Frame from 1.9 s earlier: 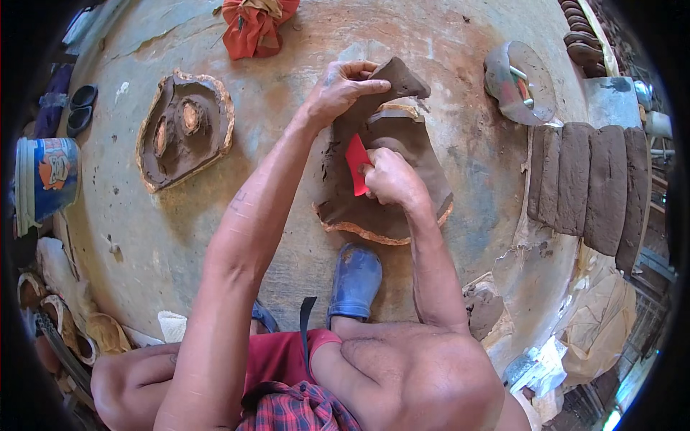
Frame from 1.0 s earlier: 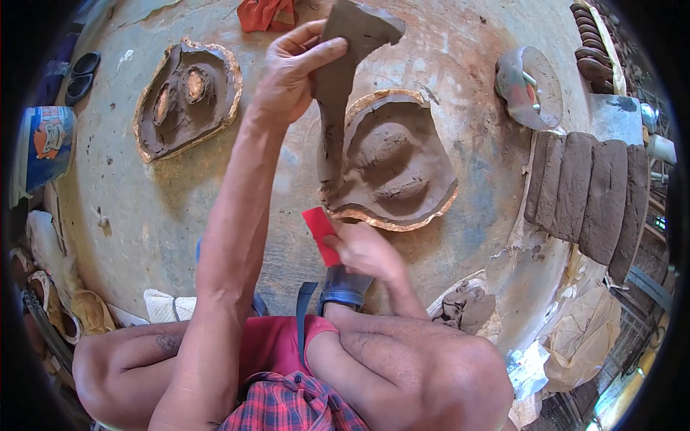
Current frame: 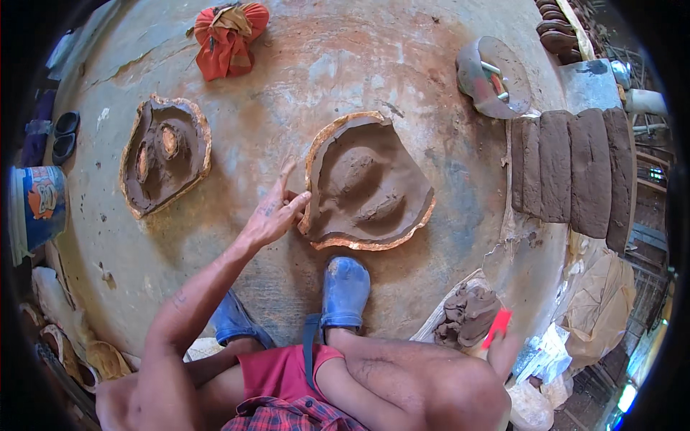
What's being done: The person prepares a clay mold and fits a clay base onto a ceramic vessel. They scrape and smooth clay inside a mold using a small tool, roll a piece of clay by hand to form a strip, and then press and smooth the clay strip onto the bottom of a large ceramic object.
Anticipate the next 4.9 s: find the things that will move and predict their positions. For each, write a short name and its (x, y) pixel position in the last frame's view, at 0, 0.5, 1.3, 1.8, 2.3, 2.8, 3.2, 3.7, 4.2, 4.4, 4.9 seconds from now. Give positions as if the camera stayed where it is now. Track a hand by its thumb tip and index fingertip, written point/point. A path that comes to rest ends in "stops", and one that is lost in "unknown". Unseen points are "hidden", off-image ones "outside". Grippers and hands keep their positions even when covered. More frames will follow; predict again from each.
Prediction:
large clay-lined mold: (367, 181) (363, 182) (359, 184) (356, 186) (356, 181) (357, 181) (357, 181) (365, 176) (355, 162) stops
red plastic scraper: (497, 328) (398, 130) (361, 136) (343, 161) (336, 192) (326, 231) (393, 184) (380, 99) (427, 230) (446, 202) (364, 130)
small lump of clay: hidden hidden hidden hidden hidden (297, 201) (265, 224) (289, 260) (285, 150) (287, 101) (320, 157)
left hand: (308, 194)/(293, 167) (318, 178)/(308, 161) (319, 185)/(320, 168) (322, 187)/(321, 161) (316, 189)/(316, 159) (301, 219)/(309, 197) (270, 233)/(276, 219) (304, 246)/(310, 239) (341, 98)/(341, 96) (314, 103)/(306, 96) (335, 178)/(321, 148)
right hand: (505, 320)/(510, 314) (401, 131)/(396, 130) (364, 138)/(363, 133) (347, 158)/(341, 150) (346, 189)/(339, 185) (337, 231)/(333, 226) (395, 182)/(394, 180) (383, 96)/(381, 89) (432, 222)/(426, 217) (451, 198)/(445, 195) (377, 129)/(369, 122)

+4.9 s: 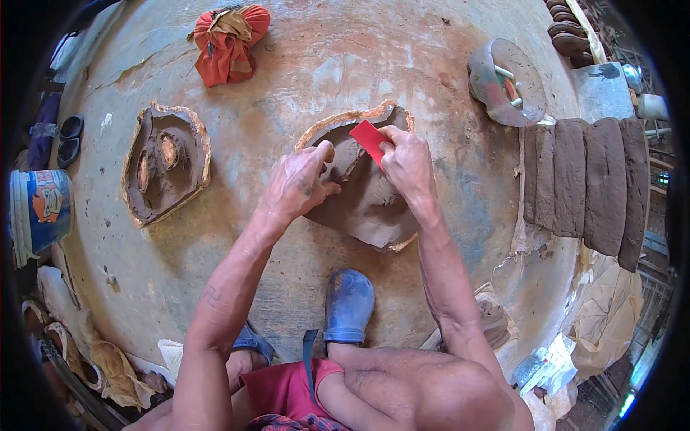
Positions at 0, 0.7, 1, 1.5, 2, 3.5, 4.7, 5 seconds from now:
red plastic scraper: (371, 141) (359, 189) (387, 152) (399, 155) (410, 209) (451, 255) stops
small lump of clay: (325, 169) (305, 156) (296, 150) (379, 213) (382, 196) (275, 168) stops
left hand: (340, 191)/(326, 160) (344, 189)/(342, 143) (331, 174)/(331, 131) (391, 223)/(372, 204) (386, 210)/(369, 183) (290, 185)/(281, 155) (284, 178)/(276, 148) (289, 183)/(280, 153)
right hand: (384, 140)/(377, 132) (368, 177)/(358, 167) (399, 157)/(393, 147) (418, 153)/(406, 143) (415, 195)/(403, 185) (335, 188)/(394, 138) (387, 135)/(406, 151) (387, 142)/(406, 147)

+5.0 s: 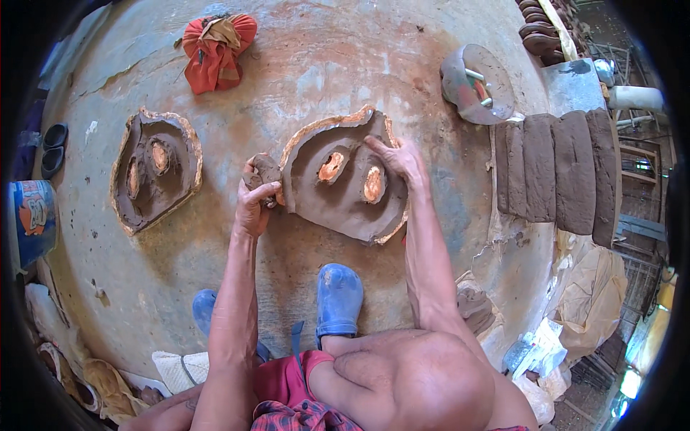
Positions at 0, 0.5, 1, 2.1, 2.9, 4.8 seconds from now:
small lump of clay: (263, 173) (262, 172) (269, 206) (272, 211) (280, 225) (281, 225)
left hand: (277, 182)/(267, 154) (276, 186)/(268, 159) (283, 221)/(272, 196) (285, 228)/(275, 199) (293, 241)/(283, 214) (295, 241)/(287, 219)
right hand: (367, 141)/(384, 145) (377, 148)/(398, 154) (380, 155)/(405, 164) (388, 168)/(409, 179) (393, 175)/(414, 186) (398, 200)/(415, 207)

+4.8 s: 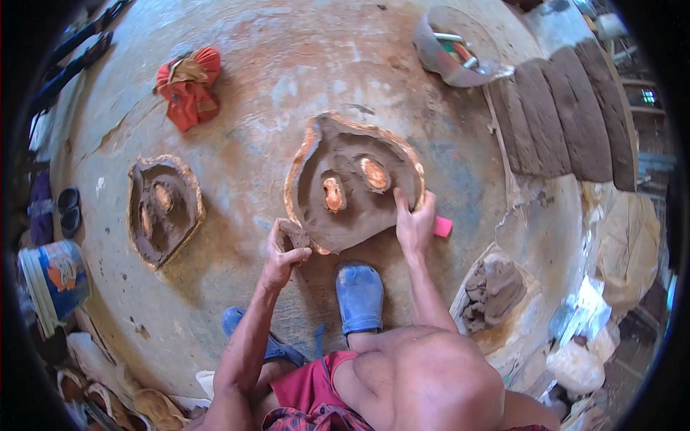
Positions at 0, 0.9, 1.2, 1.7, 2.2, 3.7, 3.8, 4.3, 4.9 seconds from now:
small lump of clay: (292, 236) (453, 179) (446, 180) (448, 171) (447, 169) (442, 170) stops
left hand: (308, 249)/(298, 229) (322, 221)/(288, 222) (313, 216)/(278, 216) (314, 194)/(293, 193) (310, 186)/(293, 190) (319, 154)/(293, 163) (320, 151)/(293, 161) (329, 147)/(299, 154) (341, 134)/(316, 137)
right hand: (403, 188)/(425, 191) (445, 168)/(455, 165) (436, 171)/(445, 167) (441, 162)/(446, 158) (440, 161)/(446, 158) (433, 160)/(440, 157) stops

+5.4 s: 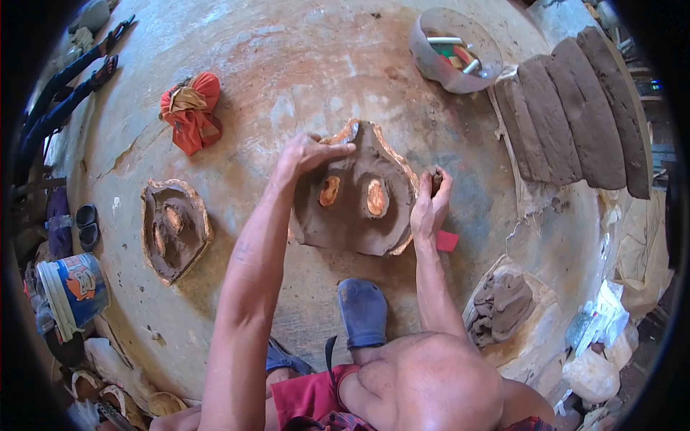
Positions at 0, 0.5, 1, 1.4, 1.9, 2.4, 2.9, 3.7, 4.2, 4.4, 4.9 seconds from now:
small lump of clay: (436, 181) (435, 181) (444, 165) (448, 163) (363, 180) (378, 247) (478, 193) (447, 205) stops
rolled clay coil: hidden hidden hidden hidden hidden hidden (336, 231) (368, 242) (393, 250) (404, 254) (397, 244)
left hand: (349, 154)/(322, 147) (355, 153)/(328, 148) (341, 161)/(310, 165) (333, 155)/(305, 164) (360, 164)/(370, 174) (377, 216)/(390, 238) (345, 202)/(347, 215) (379, 217)/(386, 161) (439, 237)/(426, 160) (394, 207)/(401, 144) (353, 193)/(405, 156)
right hand: (427, 171)/(434, 167) (427, 172)/(434, 167) (431, 155)/(441, 151) (436, 154)/(446, 149) (355, 222)/(362, 178) (366, 264)/(372, 242) (482, 184)/(480, 185) (441, 249)/(428, 174) (464, 240)/(471, 160) (431, 249)/(447, 156) (435, 229)/(441, 151)

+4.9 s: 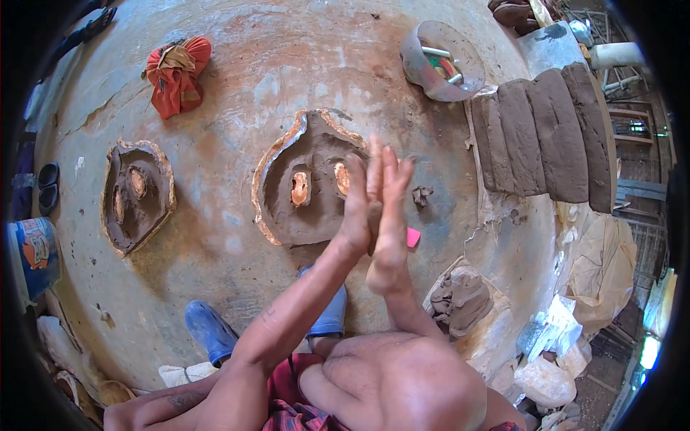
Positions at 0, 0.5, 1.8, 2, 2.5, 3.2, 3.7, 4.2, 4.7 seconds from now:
rolled clay coil: (374, 224) hidden (347, 142) (349, 140) (357, 154) (367, 162) (373, 170) (369, 176) (367, 190)
left hand: (340, 167)/(386, 146) (339, 175)/(389, 153) (261, 157)/(273, 153) (262, 156)/(273, 152) (263, 157)/(273, 155) (262, 157)/(272, 154) (263, 157)/(273, 154) (306, 184)/(305, 177) (371, 217)/(357, 211)
right hand: (418, 208)/(425, 142) (394, 183)/(417, 148) (358, 161)/(341, 147) (364, 156)/(345, 146) (371, 168)/(356, 154) (377, 185)/(371, 166) (374, 196)/(374, 180) (368, 202)/(373, 198) (378, 183)/(371, 142)

